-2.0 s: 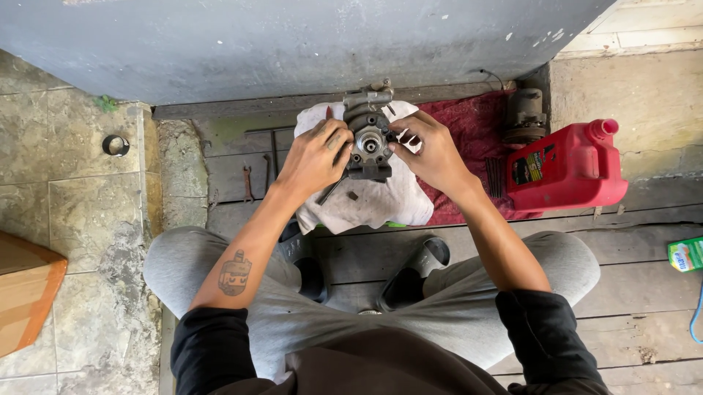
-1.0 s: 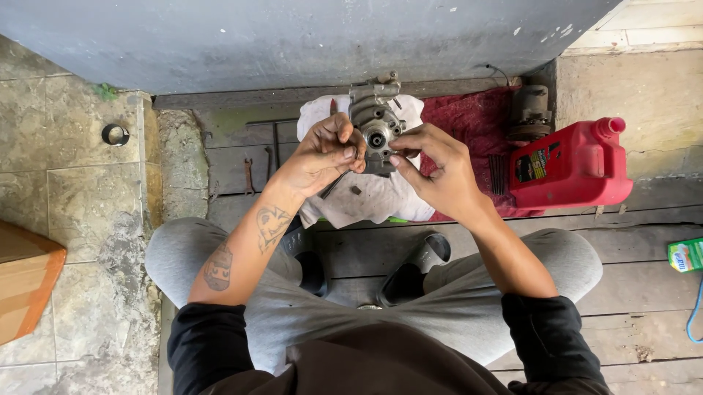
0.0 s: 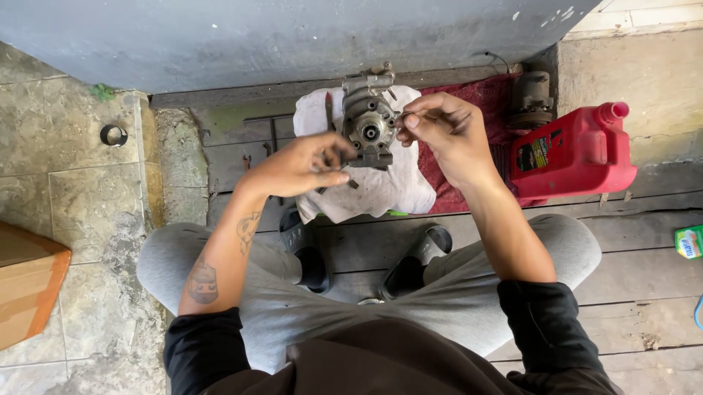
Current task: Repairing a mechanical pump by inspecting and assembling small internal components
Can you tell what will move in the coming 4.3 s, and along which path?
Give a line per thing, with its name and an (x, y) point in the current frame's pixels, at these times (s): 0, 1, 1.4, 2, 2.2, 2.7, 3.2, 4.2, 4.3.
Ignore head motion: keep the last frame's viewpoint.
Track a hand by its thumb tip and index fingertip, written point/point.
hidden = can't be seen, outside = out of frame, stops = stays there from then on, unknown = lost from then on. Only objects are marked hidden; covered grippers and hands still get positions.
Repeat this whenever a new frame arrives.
small metal ring: (400, 120) (409, 107) (396, 113) (392, 117) (392, 117) (390, 119) (392, 134) (400, 122) (399, 121)
small piece of sandpaper: (353, 183) (376, 138) (388, 114) (385, 116) (385, 116) (378, 113) hidden hidden hidden
left hand: (347, 176)/(352, 157) (360, 201)/(360, 197) (397, 120)/(394, 100) (386, 119)/(389, 112) (385, 122)/(387, 112) (377, 122)/(379, 101) (352, 96)/(355, 89) (368, 119)/(368, 104) (377, 125)/(378, 109)
right hand: (410, 118)/(409, 110) (416, 112)/(422, 97) (400, 121)/(408, 107) (394, 125)/(403, 107) (395, 129)/(403, 114) (393, 124)/(404, 104) (398, 132)/(430, 119) (406, 122)/(413, 101) (405, 120)/(421, 95)

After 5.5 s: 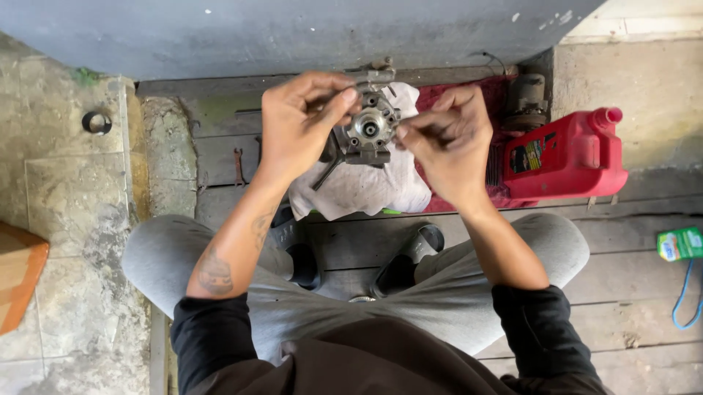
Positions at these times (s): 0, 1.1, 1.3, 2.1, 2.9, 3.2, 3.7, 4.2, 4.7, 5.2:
left hand: (353, 99)/(352, 83) (388, 128)/(386, 117) (389, 131)/(386, 120) (378, 118)/(377, 109) (381, 120)/(378, 112) (381, 121)/(378, 113) (382, 126)/(380, 117) (389, 141)/(387, 133) (387, 138)/(383, 133) (385, 127)/(380, 124)
right hand: (403, 129)/(440, 109) (396, 131)/(411, 107) (396, 132)/(422, 101) (401, 121)/(412, 103) (404, 117)/(406, 108) (400, 117)/(409, 101) (390, 128)/(389, 106) (397, 135)/(386, 127) (398, 135)/(392, 128) (394, 132)/(401, 109)

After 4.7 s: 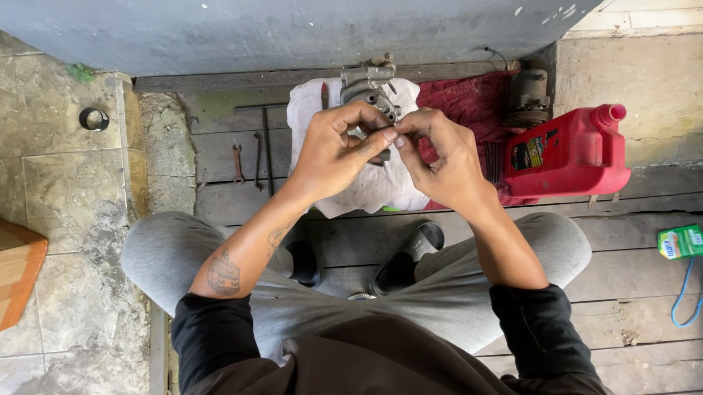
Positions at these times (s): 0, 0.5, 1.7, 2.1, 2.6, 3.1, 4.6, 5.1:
small piece of sandpaper: (393, 120) (393, 121) (377, 107) (390, 116) (393, 120) (395, 119) (392, 115) (397, 117)
left hand: (393, 136)/(389, 130) (392, 125)/(387, 121) (375, 110)/(372, 111) (385, 119)/(381, 119) (391, 125)/(387, 121) (394, 123)/(388, 120) (386, 118)/(382, 114) (392, 129)/(387, 123)
right hand: (404, 133)/(399, 126) (400, 130)/(408, 106) (408, 129)/(414, 109) (410, 123)/(406, 115) (406, 128)/(407, 118) (400, 133)/(413, 101) (414, 119)/(411, 112) (410, 128)/(436, 77)

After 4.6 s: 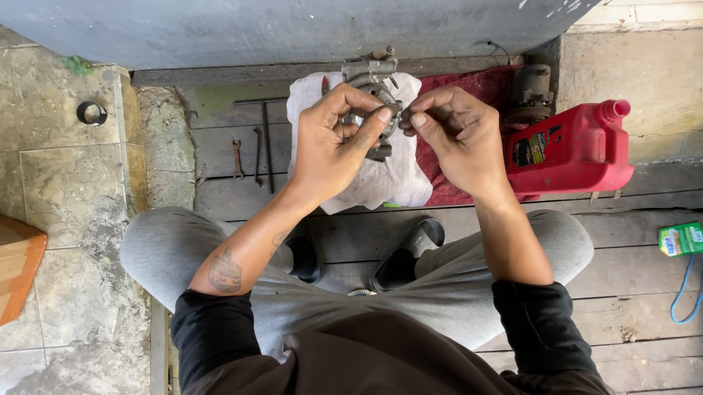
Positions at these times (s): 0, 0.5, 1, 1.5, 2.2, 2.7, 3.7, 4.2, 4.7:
left hand: (386, 115)/(382, 110) (392, 125)/(387, 120) (396, 121)/(392, 116) (395, 123)/(394, 125) (389, 123)/(382, 120) (388, 123)/(383, 121) (387, 115)/(383, 111) (394, 120)/(388, 115) (395, 123)/(391, 119)
right hand: (414, 115)/(412, 108) (411, 124)/(437, 72) (405, 126)/(423, 88) (405, 124)/(417, 117) (425, 115)/(423, 77) (425, 117)/(424, 80) (406, 121)/(409, 104) (406, 120)/(425, 70) (406, 121)/(414, 93)

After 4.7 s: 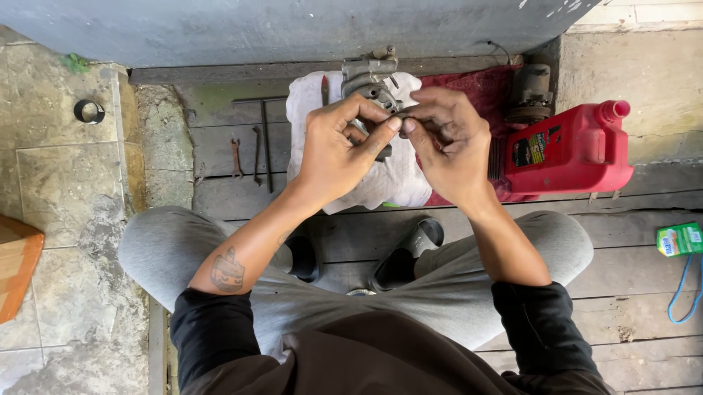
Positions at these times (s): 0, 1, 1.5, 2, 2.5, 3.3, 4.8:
left hand: (396, 124)/(392, 119) (389, 126)/(392, 124) (391, 126)/(390, 124) (391, 123)/(387, 121) (390, 127)/(391, 124) (389, 128)/(389, 126) (382, 115)/(375, 116)
right hand: (407, 122)/(415, 94) (406, 128)/(418, 126) (404, 125)/(420, 134) (401, 121)/(413, 120) (404, 126)/(423, 129) (405, 123)/(415, 122) (415, 115)/(413, 106)

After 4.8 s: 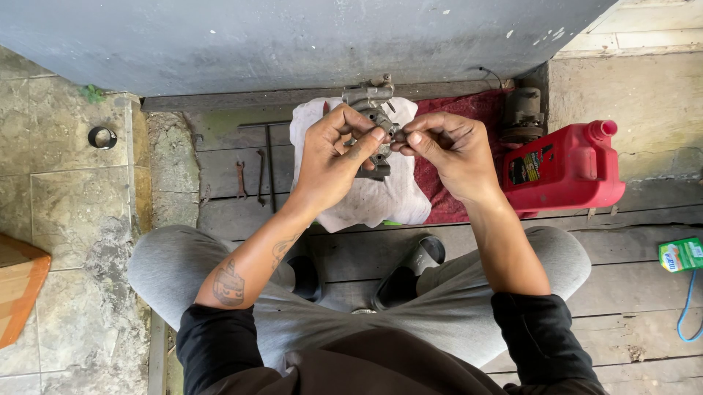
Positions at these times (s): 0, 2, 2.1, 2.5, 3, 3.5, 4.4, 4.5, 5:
small piece of sandpaper: (386, 129) (343, 78) (342, 82) (341, 87) (345, 88) (351, 93) (366, 83) stops
left hand: (380, 134)/(374, 135) (340, 83)/(329, 80) (338, 85)/(330, 82) (338, 90)/(329, 91) (343, 92)/(334, 90) (348, 96)/(338, 95) (362, 89)/(351, 87) (362, 91)/(350, 91) (362, 93)/(355, 90)
right hand: (411, 134)/(409, 126) (502, 207)/(500, 198) (495, 188)/(500, 191) (491, 177)/(494, 174) (500, 171)/(503, 174) (485, 183)/(494, 183) (552, 98)/(539, 105) (558, 86)/(546, 101) (661, 73)/(625, 72)

